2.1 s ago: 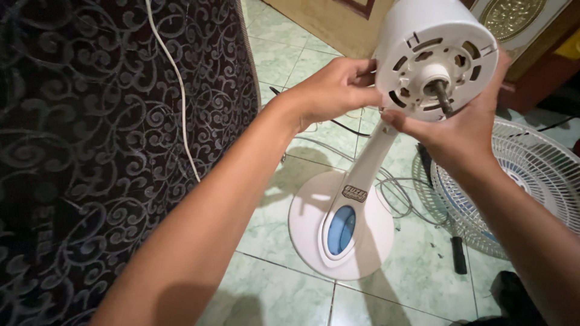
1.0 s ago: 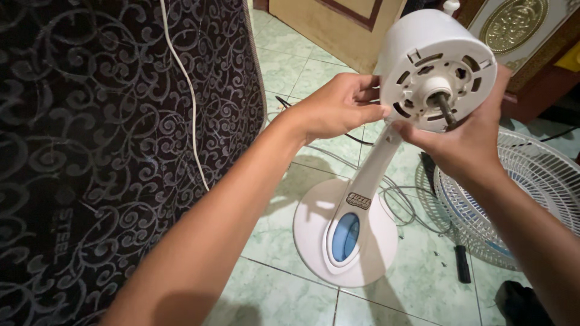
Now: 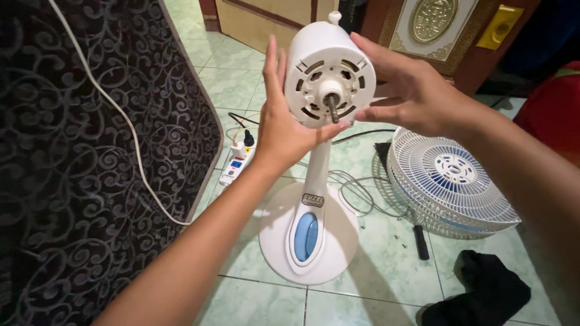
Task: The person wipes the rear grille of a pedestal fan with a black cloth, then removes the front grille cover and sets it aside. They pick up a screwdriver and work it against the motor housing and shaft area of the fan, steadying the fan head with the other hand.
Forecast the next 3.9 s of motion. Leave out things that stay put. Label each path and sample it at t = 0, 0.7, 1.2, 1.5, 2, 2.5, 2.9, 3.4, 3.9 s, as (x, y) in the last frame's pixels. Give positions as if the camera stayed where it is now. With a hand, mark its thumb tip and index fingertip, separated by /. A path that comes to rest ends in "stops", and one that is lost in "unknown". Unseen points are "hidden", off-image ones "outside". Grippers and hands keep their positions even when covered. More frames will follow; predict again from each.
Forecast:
white pedestal fan: (330, 83) (328, 84) (330, 82) (330, 84) (328, 81) (331, 83) (333, 85) (290, 93) (290, 93)
left hand: (348, 127)/(271, 38) (348, 132)/(286, 51) (351, 131)/(287, 56) (349, 131)/(289, 57) (345, 127)/(321, 90) (345, 126)/(319, 87) (311, 131)/(303, 82) (298, 126)/(289, 111) (340, 223)/(334, 219)
right hand: (362, 118)/(354, 34) (360, 120)/(353, 35) (362, 117)/(359, 42) (359, 119)/(359, 43) (360, 113)/(358, 39) (364, 119)/(363, 38) (363, 122)/(370, 46) (384, 174)/(377, 119) (402, 227)/(416, 222)

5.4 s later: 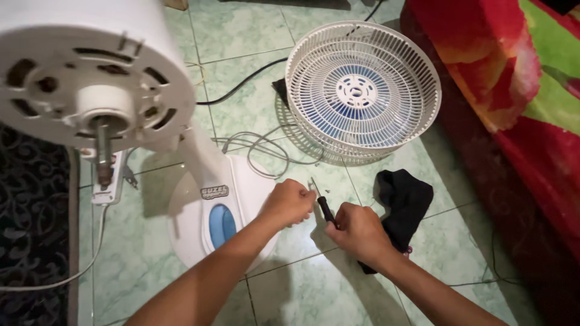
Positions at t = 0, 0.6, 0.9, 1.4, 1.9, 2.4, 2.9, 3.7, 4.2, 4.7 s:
black-handled screwdriver: (324, 206) (306, 194) (316, 215) (330, 196) (328, 194) (321, 195) (324, 189) (318, 193) (342, 193) (330, 191)
left hand: (314, 194)/(309, 208) (304, 175)/(310, 178) (288, 160)/(295, 158) (299, 198)/(306, 190) (295, 203)/(301, 196) (304, 202)/(310, 194) (294, 193)/(295, 188) (305, 195)/(306, 192) (279, 190)/(282, 189) (296, 187)/(295, 184)
right hand: (328, 227)/(341, 226) (309, 215)/(310, 217) (324, 231)/(325, 226) (338, 206)/(335, 191) (338, 203)/(333, 187) (336, 200)/(329, 183) (338, 197)/(336, 180) (332, 203)/(326, 186) (350, 206)/(352, 195) (336, 199)/(339, 192)

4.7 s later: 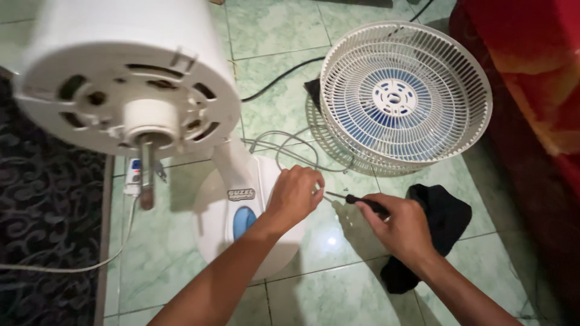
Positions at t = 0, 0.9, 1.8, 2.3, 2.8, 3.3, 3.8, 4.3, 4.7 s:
white pedestal fan: (134, 91) (134, 91) (134, 91) (134, 91) (134, 91) (134, 91) (134, 91) (134, 91) (228, 55)
black-handled screwdriver: (357, 201) (333, 156) (334, 157) (336, 166) (328, 174) (299, 193) (326, 155) (331, 146) (329, 136)
left hand: (319, 191)/(318, 187) (244, 160)/(245, 145) (242, 164)/(242, 146) (244, 169)/(247, 152) (232, 175)/(243, 158) (202, 141)/(226, 127) (189, 119)/(214, 143) (253, 166)/(207, 120) (262, 120)/(258, 109)
right hand: (360, 207)/(364, 200) (353, 155)/(350, 143) (355, 159)/(352, 146) (358, 153)/(344, 159) (341, 185)/(339, 157) (312, 213)/(305, 163) (333, 178)/(326, 138) (340, 165)/(331, 131) (341, 155)/(328, 122)

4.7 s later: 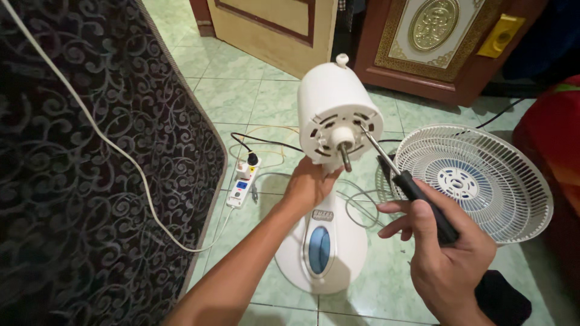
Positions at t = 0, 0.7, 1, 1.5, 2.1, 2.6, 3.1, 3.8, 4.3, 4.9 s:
white pedestal fan: (339, 121) (339, 104) (343, 105) (347, 102) stops
black-handled screwdriver: (410, 187) (401, 160) (401, 154) (389, 153) (388, 152) (392, 154) (389, 154) (388, 150) stops
left hand: (338, 172)/(336, 163) (338, 119)/(290, 51) (328, 90)/(333, 62) (333, 87)/(333, 62) (341, 82)/(333, 64) (341, 93)/(329, 66) (343, 92)/(335, 62) stops
right hand: (418, 201)/(409, 178) (410, 172)/(400, 154) (411, 167)/(401, 152) (396, 166)/(389, 150) (387, 164)/(388, 144) (392, 165)/(391, 146) (389, 167)/(389, 147) (390, 162)/(389, 144) stops

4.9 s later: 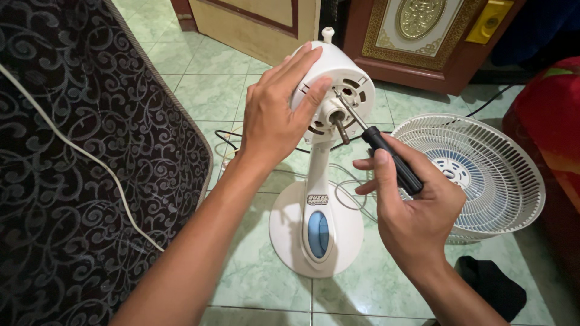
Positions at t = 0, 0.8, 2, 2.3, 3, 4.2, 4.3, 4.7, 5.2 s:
black-handled screwdriver: (377, 141) (378, 141) (376, 134) (370, 131) (362, 130) stops
left hand: (327, 84)/(317, 52) (330, 83)/(318, 52) (334, 89)/(319, 53) (334, 88)/(320, 55) (315, 117)/(308, 92) (350, 135)/(368, 158) (354, 137)/(378, 154) (357, 128)/(370, 152) (350, 136)/(364, 159)
right hand: (378, 153)/(375, 134) (379, 153)/(376, 133) (374, 143)/(375, 126) (367, 141)/(378, 121) (348, 140)/(367, 128) (364, 157)/(398, 175) (364, 153)/(396, 169) (366, 175)/(389, 154) (370, 174)/(393, 155)

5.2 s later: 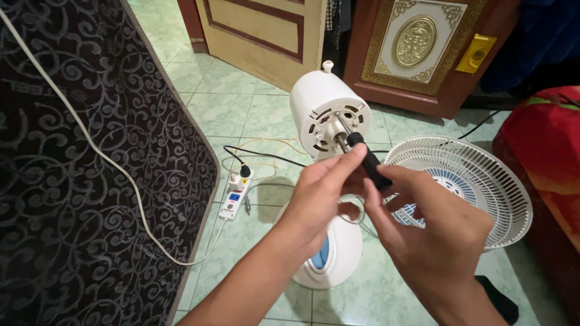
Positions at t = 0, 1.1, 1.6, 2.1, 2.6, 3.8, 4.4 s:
left hand: (350, 153)/(363, 173) (319, 130)/(304, 92) (356, 167)/(358, 174) (354, 155)/(372, 171) (322, 133)/(319, 96) (321, 125)/(321, 93) (322, 122)/(323, 95)
right hand: (368, 186)/(389, 169) (363, 177)/(383, 163) (365, 167)/(385, 189) (364, 192)/(388, 163) (366, 177)/(394, 157) (357, 187)/(371, 156) (352, 178)/(367, 159)

